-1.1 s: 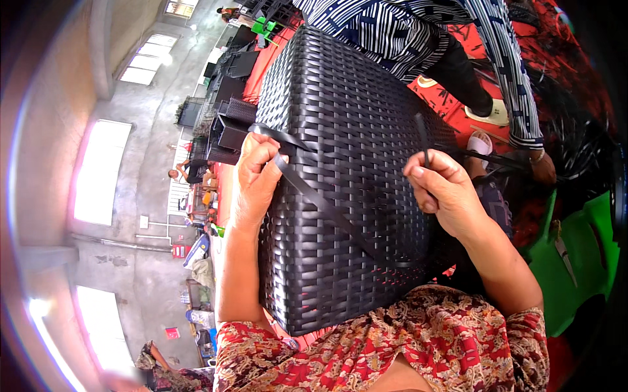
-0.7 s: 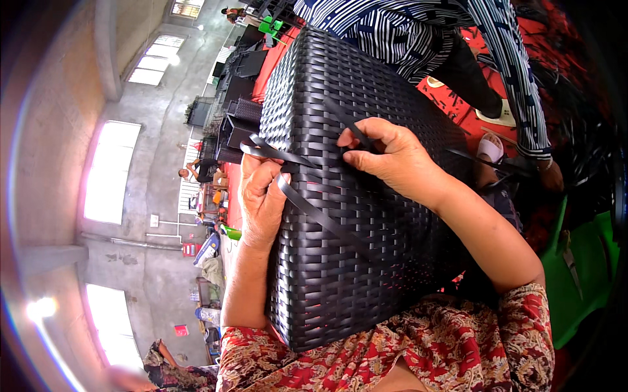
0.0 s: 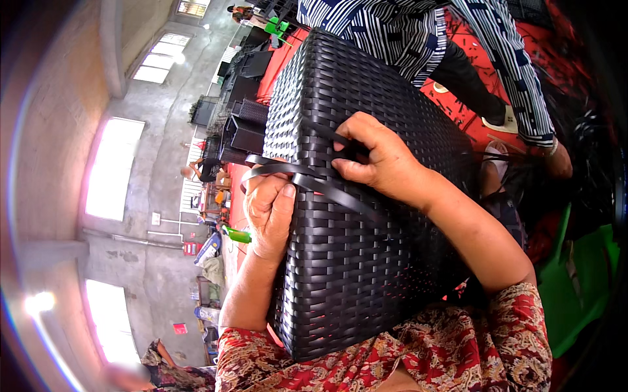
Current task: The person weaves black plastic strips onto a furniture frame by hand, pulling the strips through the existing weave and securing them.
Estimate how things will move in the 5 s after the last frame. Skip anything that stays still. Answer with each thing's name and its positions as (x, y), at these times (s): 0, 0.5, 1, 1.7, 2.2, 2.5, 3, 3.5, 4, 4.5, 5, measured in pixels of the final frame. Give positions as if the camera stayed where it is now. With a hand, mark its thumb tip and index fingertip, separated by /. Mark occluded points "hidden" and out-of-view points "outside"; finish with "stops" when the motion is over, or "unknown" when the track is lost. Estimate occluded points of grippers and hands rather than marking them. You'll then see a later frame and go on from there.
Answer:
black woven furniture frame: (358, 201) (339, 202) (335, 200) (337, 200) (343, 191) (332, 190) (376, 185) (370, 182) (373, 180) stops
black plastic weaving strip: (329, 191) (330, 170) (336, 142) (329, 139) (302, 134) (337, 131) (371, 113) (419, 113) (426, 108) (416, 110) (393, 109)
left hand: (291, 190)/(292, 189) (303, 180)/(303, 182) (312, 165)/(309, 164) (321, 154)/(320, 153) (316, 136)/(318, 127) (296, 138)/(302, 133) (351, 141)/(364, 135) (350, 145)/(363, 136) (367, 135)/(368, 125) (371, 126)/(375, 115) (365, 131)/(368, 119)
right hand: (338, 166)/(341, 145) (332, 151)/(330, 133) (337, 151)/(320, 125) (342, 133)/(330, 120) (298, 160)/(308, 165) (355, 133)/(353, 130) (394, 109)/(401, 114) (447, 121)/(457, 134) (452, 116)/(450, 114) (456, 136)/(442, 112) (430, 124)/(414, 109)

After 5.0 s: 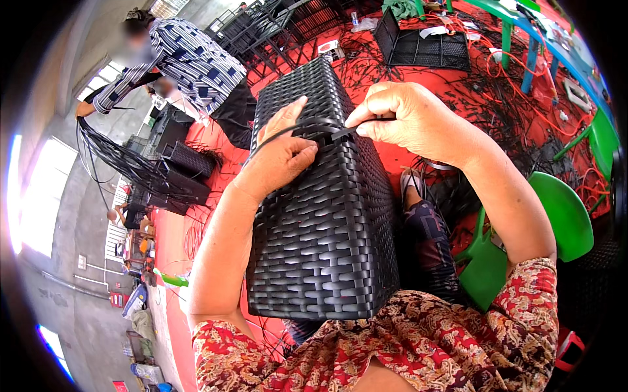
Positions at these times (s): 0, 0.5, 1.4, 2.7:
black woven furniture frame: (322, 188) (325, 186) (327, 184) (328, 229)
black plastic weaving strip: (339, 129) (386, 116) (309, 103) hidden
left hand: (314, 149)/(315, 142) (315, 149)/(320, 142) (317, 141)/(320, 136) (239, 244)/(253, 222)
right hand: (366, 130)/(356, 123) outside (327, 102)/(327, 101) (434, 165)/(426, 141)

